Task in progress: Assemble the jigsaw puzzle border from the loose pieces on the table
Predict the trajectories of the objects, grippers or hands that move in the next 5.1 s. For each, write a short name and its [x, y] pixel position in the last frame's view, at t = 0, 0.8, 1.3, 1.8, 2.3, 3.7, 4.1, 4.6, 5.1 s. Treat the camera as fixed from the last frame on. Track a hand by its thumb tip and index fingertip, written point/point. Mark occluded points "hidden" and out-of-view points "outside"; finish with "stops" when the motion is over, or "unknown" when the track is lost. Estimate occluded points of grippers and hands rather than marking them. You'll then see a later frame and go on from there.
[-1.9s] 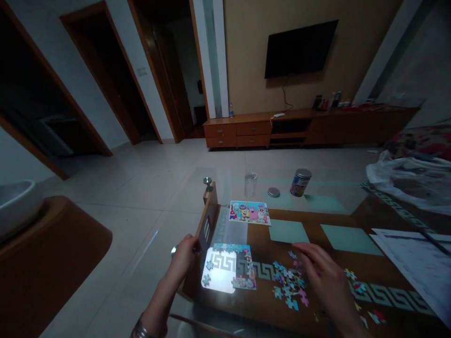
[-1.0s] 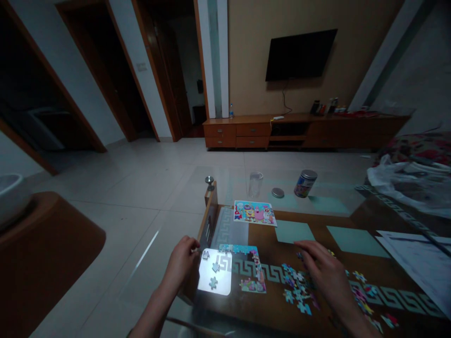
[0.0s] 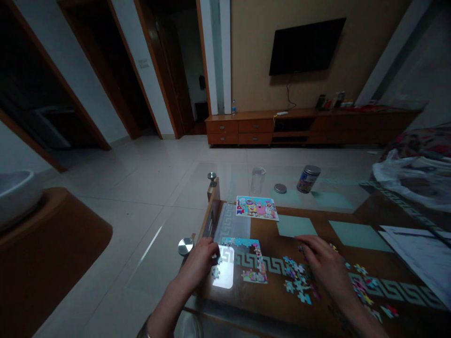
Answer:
left hand: [212, 262]/[218, 259] [203, 256]/[208, 253] [201, 260]/[206, 256] [197, 269]/[204, 266] [201, 265]/[207, 264] [204, 257]/[211, 253] [210, 258]/[211, 255] [206, 258]/[212, 256] [211, 256]/[217, 255]
right hand: [304, 244]/[296, 241] [300, 244]/[292, 240] [240, 283]/[226, 281] [220, 274]/[212, 268] [220, 274]/[215, 273] [217, 284]/[212, 281] stops

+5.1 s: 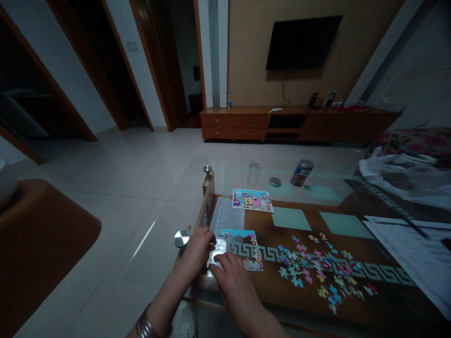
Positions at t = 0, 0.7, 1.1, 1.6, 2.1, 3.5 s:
left hand: [208, 247]/[214, 246] [213, 239]/[219, 240] stops

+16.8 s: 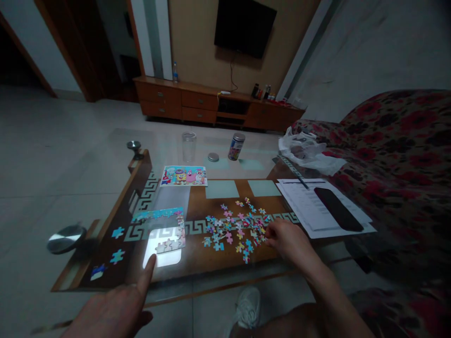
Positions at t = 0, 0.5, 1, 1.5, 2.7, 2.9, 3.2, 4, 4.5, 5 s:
pale pink puzzle edge piece: hidden hidden [262, 235] [233, 226] [140, 251] [143, 251] [150, 249] stops
left hand: [134, 312]/[149, 263] [135, 309]/[151, 261] [137, 311]/[151, 260] [140, 293]/[158, 268] [136, 258]/[146, 249] [139, 258]/[146, 246] [143, 256]/[150, 244] [147, 252]/[153, 243] [147, 251]/[154, 246] [134, 266]/[155, 248]
right hand: [270, 241]/[269, 239] [271, 242]/[270, 242] [264, 237]/[264, 239] [234, 231]/[231, 227] [170, 246]/[160, 247] [166, 255]/[158, 255] [167, 254]/[159, 255] [166, 256]/[158, 257] [164, 258]/[160, 257] [162, 259]/[159, 256]

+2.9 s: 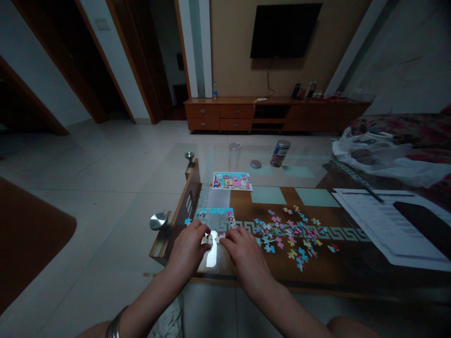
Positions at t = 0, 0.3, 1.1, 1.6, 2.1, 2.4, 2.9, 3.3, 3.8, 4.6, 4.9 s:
left hand: [205, 245]/[209, 236] [207, 244]/[211, 236] [210, 241]/[214, 235] [210, 241]/[214, 238] [203, 250]/[215, 239] [205, 250]/[215, 241] [202, 252]/[214, 243] [197, 254]/[208, 248] [198, 254]/[210, 245] [199, 257]/[211, 245] [202, 260]/[215, 248]
right hand: [225, 247]/[219, 245] [226, 246]/[219, 246] [225, 247]/[219, 247] [224, 249]/[220, 247] [223, 249]/[220, 246] [223, 249]/[220, 246] [223, 250]/[218, 247] [248, 231]/[238, 229] [243, 237]/[239, 243] [245, 238]/[239, 244] [245, 237]/[237, 240]

